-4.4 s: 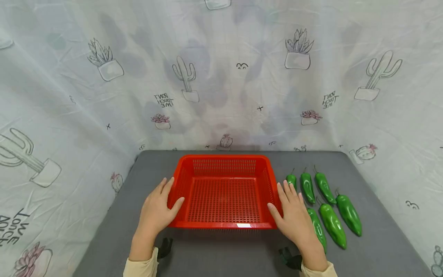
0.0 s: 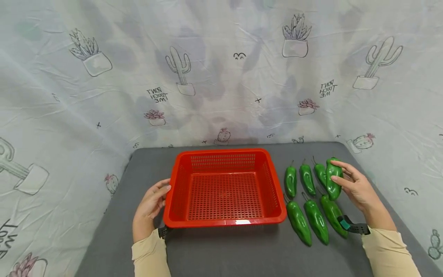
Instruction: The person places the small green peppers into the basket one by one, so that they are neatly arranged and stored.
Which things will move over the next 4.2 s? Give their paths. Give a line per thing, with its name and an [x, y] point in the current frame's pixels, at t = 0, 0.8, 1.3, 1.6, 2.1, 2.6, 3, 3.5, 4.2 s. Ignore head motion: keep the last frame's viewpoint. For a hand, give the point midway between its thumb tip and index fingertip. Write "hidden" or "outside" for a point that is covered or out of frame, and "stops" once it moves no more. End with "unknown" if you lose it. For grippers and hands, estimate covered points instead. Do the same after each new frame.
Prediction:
green pepper: [334, 178] [282, 170] [249, 166] [228, 167] [206, 176] [198, 188] [196, 192] stops
right hand: [332, 170] [276, 160] [243, 157] [220, 160] [196, 170] [188, 182] [185, 187] stops

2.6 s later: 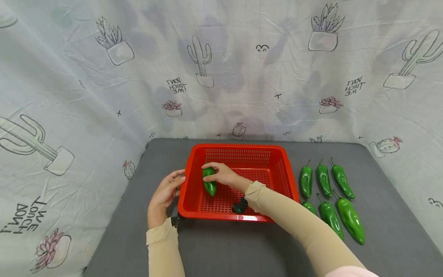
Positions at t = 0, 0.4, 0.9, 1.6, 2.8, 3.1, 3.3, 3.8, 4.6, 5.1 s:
right hand: [200, 174] [198, 180] [196, 183] [197, 180] [223, 157] [232, 150] [242, 144] [279, 141] [333, 151] [350, 173]

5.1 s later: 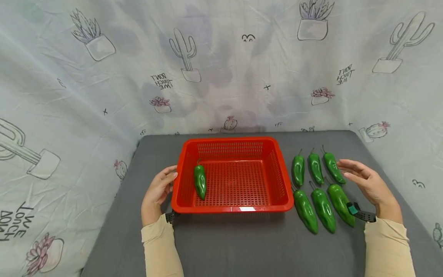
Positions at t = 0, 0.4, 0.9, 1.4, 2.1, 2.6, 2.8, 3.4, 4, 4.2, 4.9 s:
light green pepper: [341, 204] [341, 204] [341, 204] [342, 202] [341, 202] [343, 202] [343, 202] [344, 202] [348, 201] [350, 198] [343, 192]
right hand: [344, 169] [345, 186] [339, 193] [332, 196] [331, 196] [334, 196] [334, 195] [336, 195] [344, 192] [347, 189] [343, 183]

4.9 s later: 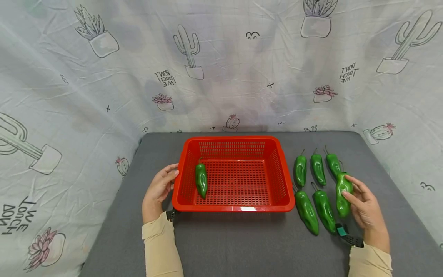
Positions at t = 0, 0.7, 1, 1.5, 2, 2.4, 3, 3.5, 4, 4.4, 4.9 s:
light green pepper: [344, 195] [327, 184] [321, 178] [306, 165] [290, 160] [276, 156] [253, 155] [237, 159] [225, 164] [219, 170] [216, 173]
right hand: [345, 186] [328, 175] [322, 168] [305, 158] [286, 152] [272, 147] [247, 147] [229, 150] [216, 157] [209, 163] [206, 168]

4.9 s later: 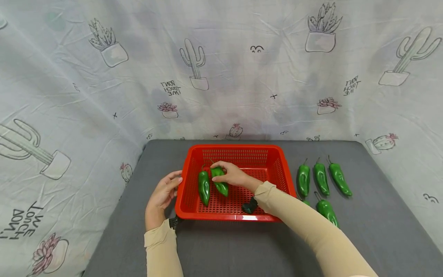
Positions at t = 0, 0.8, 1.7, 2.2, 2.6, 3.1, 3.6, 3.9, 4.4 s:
light green pepper: [219, 180] [218, 186] stops
right hand: [209, 174] [207, 181] [208, 187] [207, 186] [208, 179] [212, 167] [236, 149] [256, 145] [294, 150]

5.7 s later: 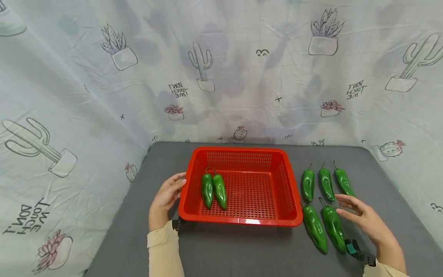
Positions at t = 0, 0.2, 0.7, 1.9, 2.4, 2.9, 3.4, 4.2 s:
green pepper: [333, 229] [333, 229] [335, 229] [332, 228] [333, 228] [335, 226] [338, 218] [328, 196]
right hand: [337, 203] [335, 209] [328, 214] [324, 218] [325, 216] [328, 215] [332, 204] [325, 188]

